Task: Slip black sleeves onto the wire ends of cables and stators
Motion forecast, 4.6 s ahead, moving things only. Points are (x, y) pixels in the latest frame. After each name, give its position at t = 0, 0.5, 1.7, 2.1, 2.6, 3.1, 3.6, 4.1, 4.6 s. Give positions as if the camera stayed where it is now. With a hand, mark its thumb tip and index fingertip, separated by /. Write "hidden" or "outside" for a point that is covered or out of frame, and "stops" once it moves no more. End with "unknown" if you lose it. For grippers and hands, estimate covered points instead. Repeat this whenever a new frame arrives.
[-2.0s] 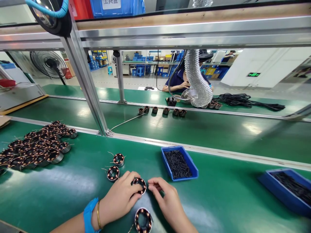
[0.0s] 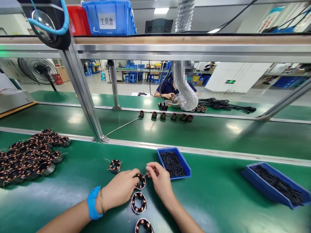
copper-wound ring stator: (139, 181) (140, 181) (142, 184) (151, 193) stops
copper-wound ring stator: (115, 166) (115, 166) (115, 166) (122, 168) (131, 171) (134, 173) (133, 174) (133, 174) (140, 187)
left hand: (134, 184)/(139, 188) (134, 184)/(138, 188) (136, 187)/(144, 192) (121, 169)/(120, 168) (129, 177)/(131, 172) (134, 180)/(134, 175) (134, 179)/(134, 174) (133, 179)/(133, 175) (137, 196)/(147, 187)
right hand: (146, 165)/(146, 168) (146, 166)/(146, 168) (168, 169)/(162, 164) (168, 161)/(166, 164) (150, 163)/(145, 161) (142, 167)/(137, 166) (142, 168)/(136, 167) (141, 174)/(133, 175) (171, 176)/(164, 175)

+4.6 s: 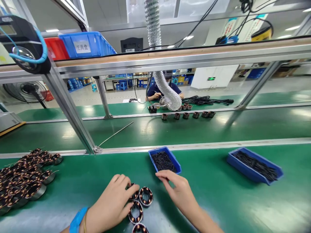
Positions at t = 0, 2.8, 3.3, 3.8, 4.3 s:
bunch of copper-wound stators: (22, 183) (26, 190) (22, 191) (38, 197) (70, 217)
left hand: (131, 202)/(140, 191) (25, 184)/(15, 182) (25, 188)/(22, 183) (35, 198)/(34, 190) (67, 215)/(70, 199)
right hand: (160, 175)/(154, 176) (45, 176)/(39, 170) (36, 172)/(37, 166) (47, 179)/(50, 172) (93, 187)/(89, 181)

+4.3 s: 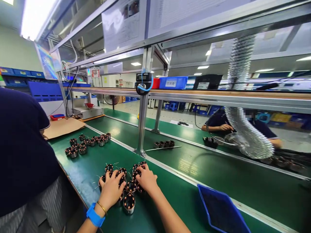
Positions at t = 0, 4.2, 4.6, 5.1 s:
copper-wound ring stator: hidden (170, 194) (179, 219) (183, 230)
right hand: (139, 175)/(136, 170) outside (202, 217)/(194, 218) (199, 220)/(194, 218)

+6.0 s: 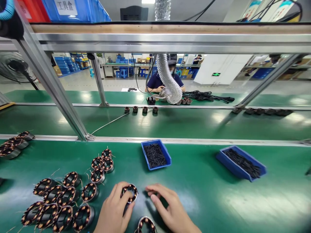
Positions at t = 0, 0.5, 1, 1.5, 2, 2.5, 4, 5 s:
copper-wound ring stator: (108, 165) (108, 165) (108, 165) (120, 175) (124, 165) (120, 172) (123, 174) (134, 163)
copper-wound ring stator: (89, 192) (89, 192) (89, 192) (89, 192) (89, 192) (89, 192) (89, 192) (107, 190)
left hand: (128, 200)/(132, 199) (135, 217)/(138, 207) (129, 199)/(128, 182) (114, 190)/(128, 175) (120, 177)/(130, 169) (118, 180)/(126, 172) (121, 179)/(123, 170) (105, 199)/(111, 186)

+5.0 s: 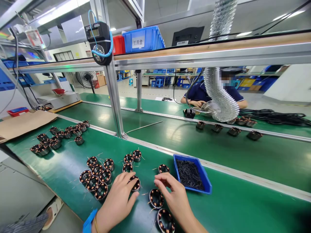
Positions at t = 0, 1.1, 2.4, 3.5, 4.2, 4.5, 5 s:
copper-wound ring stator: (135, 184) (141, 188) (149, 179) stops
left hand: (132, 190)/(139, 182) (138, 193)/(141, 184) (140, 187)/(147, 172) (125, 221)/(125, 204) (127, 223)/(125, 209) (127, 222)/(125, 210) (125, 222)/(124, 212)
right hand: (155, 180)/(154, 181) (146, 171)/(143, 173) (182, 164)/(180, 163) (146, 193)/(142, 197) (138, 197)/(135, 202) (139, 197)/(136, 202) (136, 203)/(134, 208)

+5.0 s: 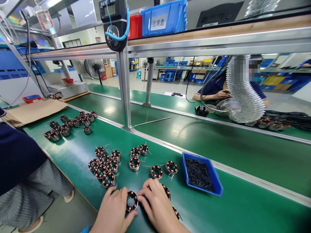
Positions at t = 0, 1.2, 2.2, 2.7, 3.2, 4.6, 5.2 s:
copper-wound ring stator: (156, 172) (156, 172) (156, 172) (156, 172) (156, 172) (156, 172) (163, 174)
copper-wound ring stator: (131, 201) (150, 200) stops
copper-wound ring stator: (134, 164) (128, 180) (128, 183) (128, 184) (128, 184) hidden hidden
left hand: (131, 210)/(130, 200) (116, 179)/(128, 180) (130, 190)/(129, 190) (130, 189)/(129, 190) (130, 189)/(130, 191) (149, 183)/(162, 175) (153, 188)/(159, 192)
right hand: (142, 195)/(140, 198) (192, 163)/(193, 166) (138, 172)/(133, 174) (135, 176)/(130, 176) (139, 184)/(130, 183) (212, 165)/(195, 157) (216, 165)/(201, 161)

